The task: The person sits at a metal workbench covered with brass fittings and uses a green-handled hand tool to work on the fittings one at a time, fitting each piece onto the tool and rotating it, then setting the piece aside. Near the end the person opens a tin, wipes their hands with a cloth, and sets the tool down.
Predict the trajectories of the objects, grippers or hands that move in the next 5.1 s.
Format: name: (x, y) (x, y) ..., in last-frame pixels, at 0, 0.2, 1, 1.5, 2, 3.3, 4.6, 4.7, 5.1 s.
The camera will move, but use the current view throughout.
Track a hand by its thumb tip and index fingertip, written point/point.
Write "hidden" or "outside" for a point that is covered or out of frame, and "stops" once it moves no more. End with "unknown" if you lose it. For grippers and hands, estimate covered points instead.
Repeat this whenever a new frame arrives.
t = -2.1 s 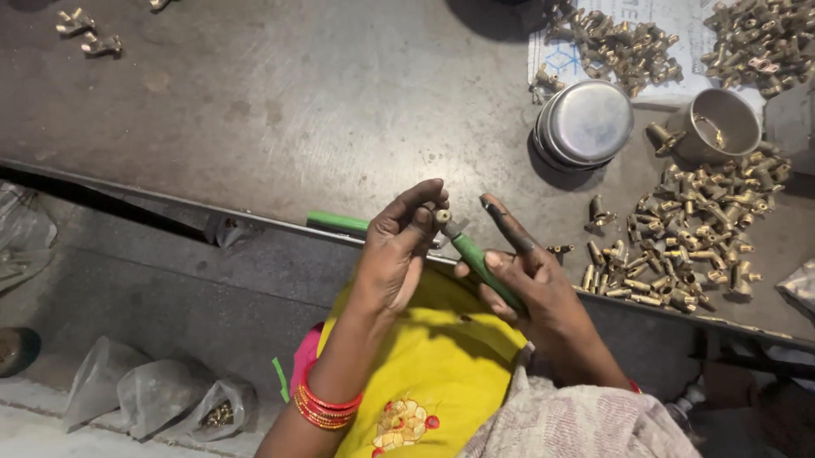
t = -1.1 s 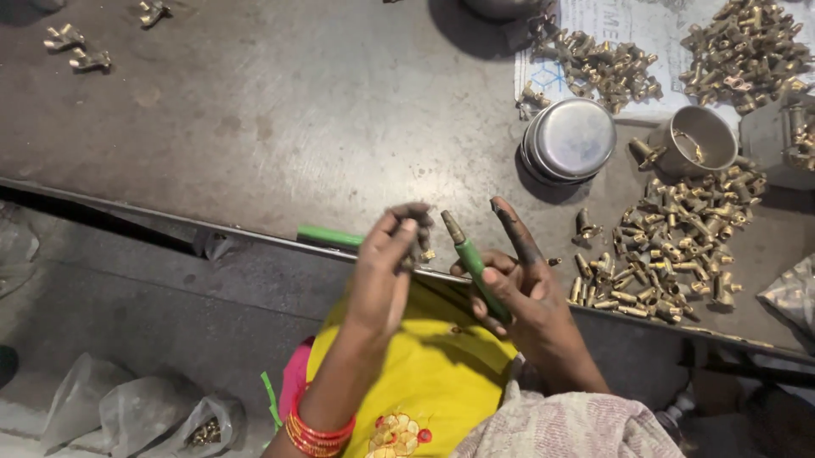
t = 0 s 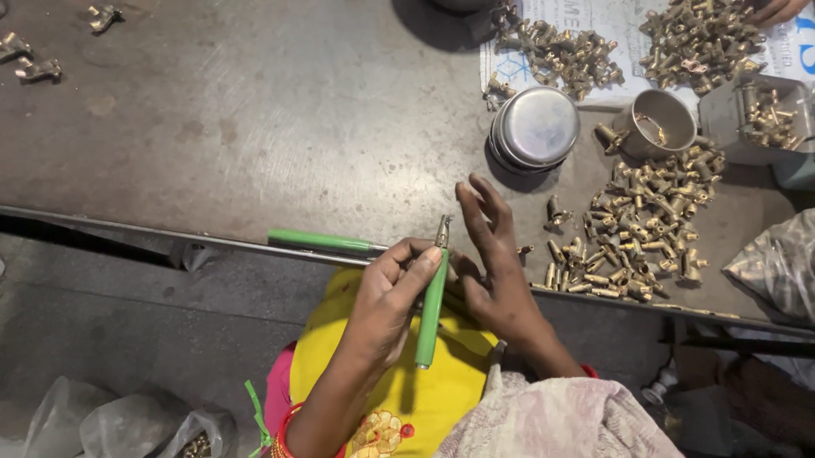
green-handled hand tool: (432, 299) (430, 304) (420, 315) (430, 257) (425, 266) (449, 255) (453, 254) (452, 252) (450, 266)
brass fitting: hidden hidden hidden (393, 240) (376, 226) (371, 190) (389, 214) (397, 218) (414, 234)
left hand: (433, 252)/(445, 253) (434, 255)/(450, 257) (435, 264)/(443, 268) (420, 228)/(413, 222) (350, 185)/(374, 177) (376, 203)/(364, 166) (391, 220)/(382, 184) (396, 222)/(390, 189) (408, 233)/(406, 209)
right hand: (467, 265)/(460, 185) (437, 261)/(453, 168) (416, 249)/(406, 195) (443, 270)/(465, 195) (439, 285)/(454, 207) (468, 253)/(450, 272) (456, 267)/(482, 193) (453, 265)/(477, 193) (453, 264)/(447, 206)

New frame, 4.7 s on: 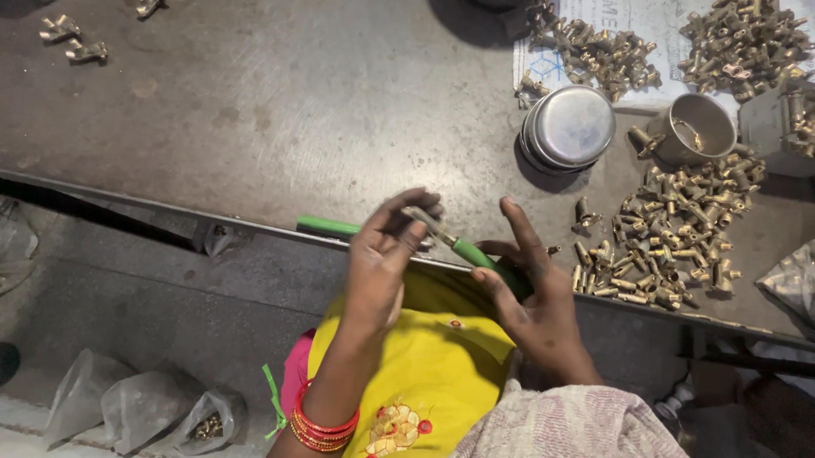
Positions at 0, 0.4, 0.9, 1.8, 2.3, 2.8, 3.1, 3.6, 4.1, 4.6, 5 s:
green-handled hand tool: (479, 260) (475, 273) (469, 277) (637, 158) (577, 213) (699, 274) (701, 286) (694, 286) (675, 281) (672, 281) (678, 276)
brass fitting: (424, 220) (439, 238) (434, 241) hidden hidden hidden hidden hidden hidden hidden hidden
left hand: (423, 225)/(418, 190) (434, 237)/(433, 212) (428, 237)/(426, 212) (412, 219)/(419, 196) (427, 220)/(435, 203) (473, 213)/(476, 200) (509, 239)/(514, 226) (529, 258)/(537, 242) (550, 267)/(559, 248) (577, 284)/(593, 266) (606, 297)/(618, 266)
right hand: (478, 272)/(510, 200) (480, 272)/(475, 211) (476, 271)/(473, 213) (628, 171)/(654, 121) (565, 231)/(632, 166) (683, 278)/(766, 249) (685, 285)/(769, 269) (681, 289)/(760, 267) (664, 286)/(737, 266) stops

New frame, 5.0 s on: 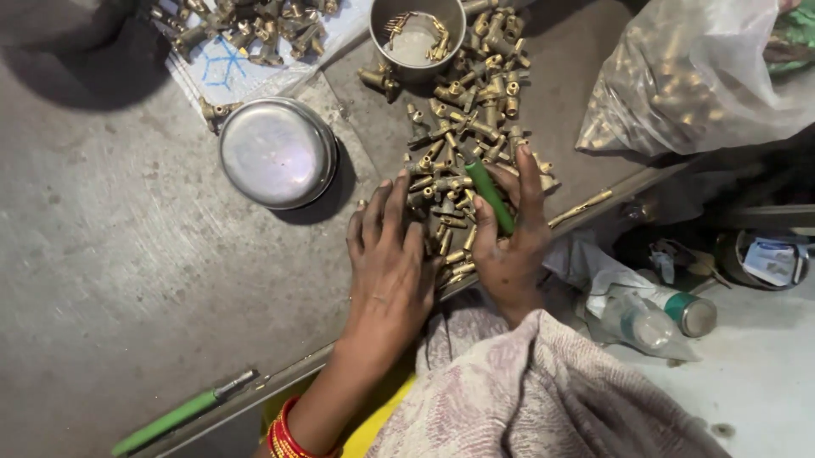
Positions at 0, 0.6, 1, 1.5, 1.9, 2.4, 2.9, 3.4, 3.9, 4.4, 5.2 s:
green-handled hand tool: (488, 192) (492, 191) (495, 202) (488, 216) (461, 300) (450, 301) (455, 314) (448, 302) (439, 285) (467, 275) (439, 285)
left hand: (438, 263)/(425, 226) (430, 260)/(418, 222) (437, 277)/(424, 236) (417, 294)/(395, 257) (397, 294)/(370, 262) (391, 294)/(369, 259) (385, 290)/(369, 255) (378, 286)/(364, 251) (382, 286)/(379, 252) (383, 229)/(382, 213) (364, 275)/(349, 225)
right hand: (485, 199)/(529, 150) (487, 197)/(534, 148) (485, 204)/(536, 154) (487, 230)/(540, 157) (478, 312)/(487, 222) (463, 313)/(472, 227) (464, 313)/(454, 228) (445, 312)/(454, 234) (444, 298)/(456, 217) (460, 284)/(480, 212) (427, 287)/(441, 213)

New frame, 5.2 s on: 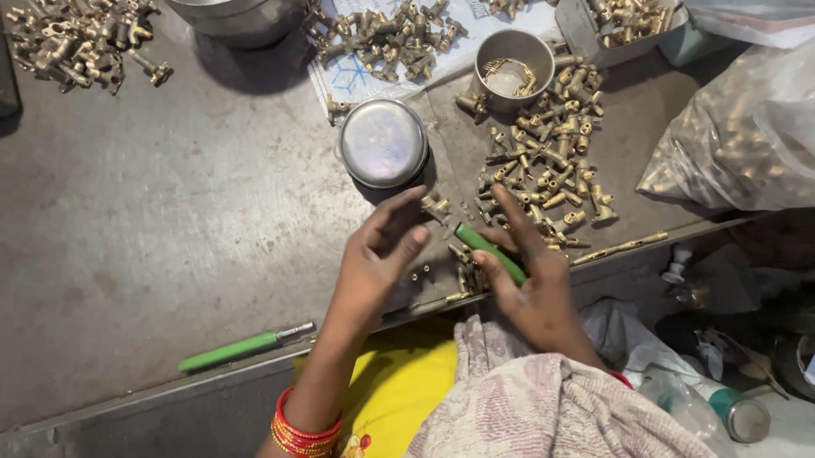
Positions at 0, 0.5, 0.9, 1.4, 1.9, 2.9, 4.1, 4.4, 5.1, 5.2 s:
green-handled hand tool: (488, 252) (458, 274) (441, 261) (436, 279) (435, 275) (507, 239) (584, 185) (562, 200) (560, 212) (559, 211)
brass fitting: (436, 207) (403, 230) (394, 232) (385, 237) (389, 233) (410, 210) hidden hidden (424, 205) (424, 205)
left hand: (426, 234)/(419, 194) (395, 237)/(417, 199) (389, 224)/(389, 204) (379, 236)/(386, 212) (387, 236)/(388, 204) (416, 218)/(410, 197) (470, 191)/(458, 195) (460, 192)/(459, 194) (499, 186)/(513, 165) (501, 176)/(507, 160)
right hand: (476, 255)/(499, 188) (462, 261)/(451, 211) (438, 264)/(453, 199) (436, 267)/(428, 211) (441, 258)/(420, 217) (498, 249)/(536, 183) (577, 194)/(627, 156) (561, 209)/(605, 163) (560, 225)/(599, 177) (561, 226)/(600, 179)

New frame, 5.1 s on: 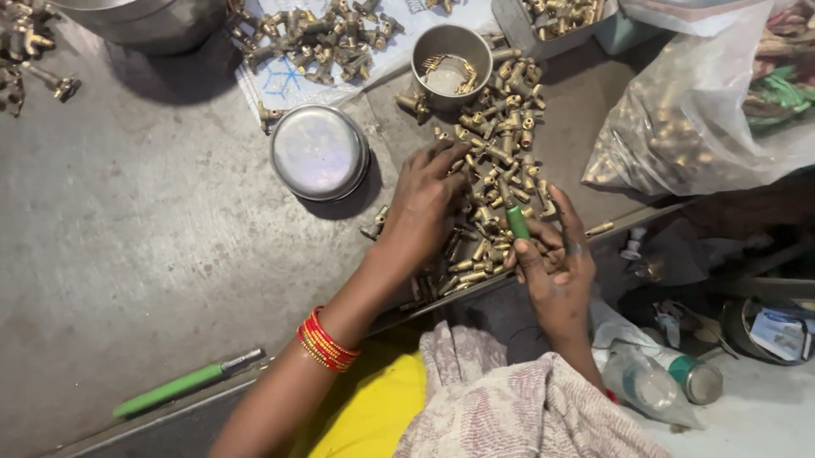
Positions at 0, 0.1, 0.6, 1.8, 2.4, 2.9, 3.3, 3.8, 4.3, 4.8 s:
green-handled hand tool: (518, 226) (517, 225) (474, 252) (415, 277) (409, 293) (413, 296) (403, 283) (542, 213) (559, 216) (563, 220)
brass fitting: hidden (461, 189) (427, 194) (382, 240) (370, 254) (297, 231) (322, 241) (421, 216) hidden hidden
left hand: (457, 201)/(468, 178) (457, 191)/(462, 174) (431, 199)/(421, 196) (373, 239)/(380, 215) (365, 254)/(367, 218) (287, 237)/(275, 201) (316, 244)/(311, 207) (404, 223)/(403, 199) (468, 213)/(477, 188) (453, 194)/(465, 173)
right hand: (518, 240)/(555, 189) (519, 241)/(555, 190) (485, 267)/(512, 206) (426, 277)/(441, 210) (413, 275)/(409, 218) (419, 283)/(401, 237) (411, 286)/(423, 214) (538, 230)/(591, 166) (563, 228)/(606, 174) (566, 232)/(607, 179)

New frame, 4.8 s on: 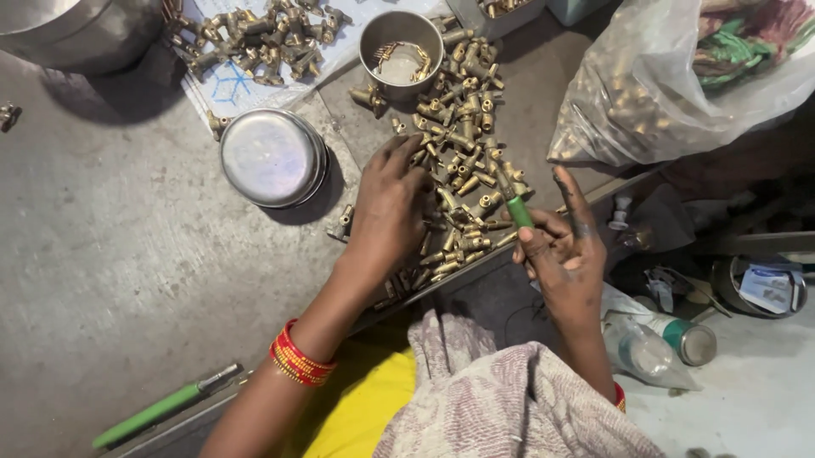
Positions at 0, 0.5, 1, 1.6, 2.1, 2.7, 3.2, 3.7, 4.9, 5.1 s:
green-handled hand tool: (521, 216) (455, 248) (477, 243) (505, 244) (467, 250) (513, 243) (520, 252) (532, 252) (547, 250) (533, 250)
left hand: (413, 200)/(422, 177) (396, 198)/(392, 191) (404, 216)/(398, 202) (342, 239)/(337, 218) (252, 289)/(247, 275) (132, 369)/(121, 355) (170, 369)/(157, 359) (175, 366)/(162, 358) (158, 399)/(150, 368) (158, 405)/(147, 376)
right hand: (523, 228)/(562, 170) (466, 257)/(486, 196) (481, 255)/(508, 195) (503, 256)/(531, 188) (473, 260)/(459, 193) (524, 256)/(524, 196) (522, 260)/(540, 204) (532, 258)/(563, 208) (531, 265)/(573, 203) (529, 258)/(555, 200)

